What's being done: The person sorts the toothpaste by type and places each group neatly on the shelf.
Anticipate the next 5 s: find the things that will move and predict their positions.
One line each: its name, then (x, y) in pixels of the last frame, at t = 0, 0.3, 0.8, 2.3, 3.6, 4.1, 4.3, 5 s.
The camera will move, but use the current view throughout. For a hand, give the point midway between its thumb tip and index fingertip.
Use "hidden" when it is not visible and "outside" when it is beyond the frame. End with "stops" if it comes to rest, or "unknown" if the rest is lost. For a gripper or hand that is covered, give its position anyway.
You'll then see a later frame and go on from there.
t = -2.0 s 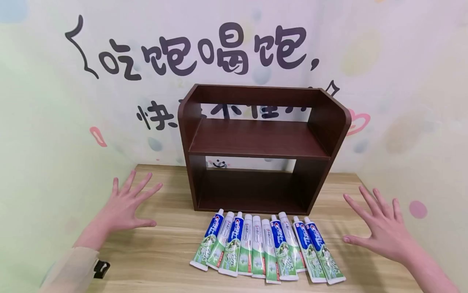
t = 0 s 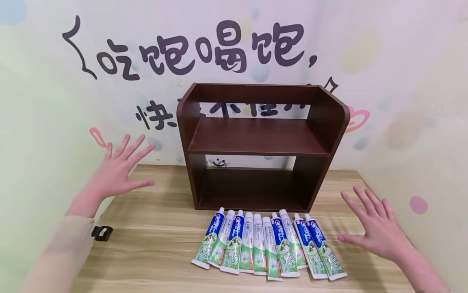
left hand: (154, 164) (152, 156) (150, 137) (178, 112) (186, 112) stops
right hand: (340, 216) (340, 216) (338, 218) (333, 226) (323, 237) (321, 240) stops

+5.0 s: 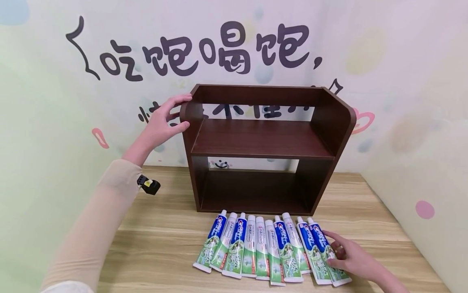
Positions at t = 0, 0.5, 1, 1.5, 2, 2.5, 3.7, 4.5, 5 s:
blue and green Crest toothpaste tube: (326, 252) (327, 253) (327, 253) (326, 253) (326, 252) (327, 249) (295, 211) (277, 177) (263, 157)
right hand: (322, 246) (321, 245) (323, 245) (323, 244) (324, 243) (327, 241) (299, 205) (281, 175) (267, 155)

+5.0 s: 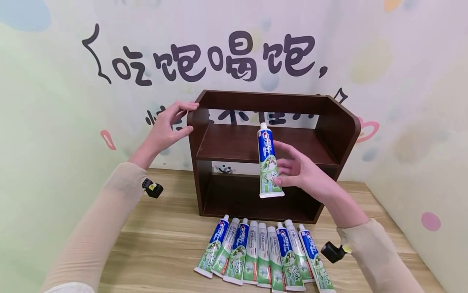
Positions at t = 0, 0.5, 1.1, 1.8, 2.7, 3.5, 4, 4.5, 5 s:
blue and green Crest toothpaste tube: (268, 162) (253, 139) (241, 125) (224, 126) (214, 129) (209, 132) (209, 134) stops
right hand: (272, 160) (258, 139) (244, 126) (227, 126) (217, 129) (212, 135) (211, 139) (211, 141) (211, 143)

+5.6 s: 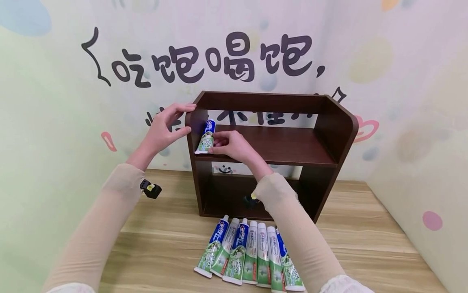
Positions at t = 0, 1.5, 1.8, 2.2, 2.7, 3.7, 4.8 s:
right hand: (210, 143) (210, 135) (215, 129) (223, 130) (232, 140) (271, 170) (309, 203)

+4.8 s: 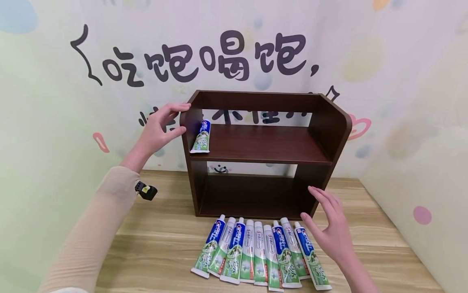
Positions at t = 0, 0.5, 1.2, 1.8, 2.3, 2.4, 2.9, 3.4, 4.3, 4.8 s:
right hand: (304, 202) (315, 216) (314, 230) (309, 241) (306, 250) (306, 250) (305, 249) (306, 248) (306, 245) (307, 244)

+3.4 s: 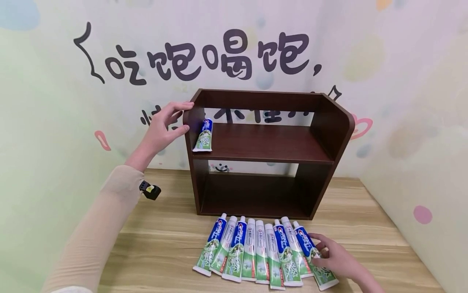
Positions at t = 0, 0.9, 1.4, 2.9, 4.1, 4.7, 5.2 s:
blue and green Crest toothpaste tube: (313, 256) (313, 255) (314, 255) (286, 213) (271, 153) (257, 129) (249, 114)
right hand: (308, 247) (307, 244) (308, 243) (285, 208) (271, 149) (258, 126) (250, 111)

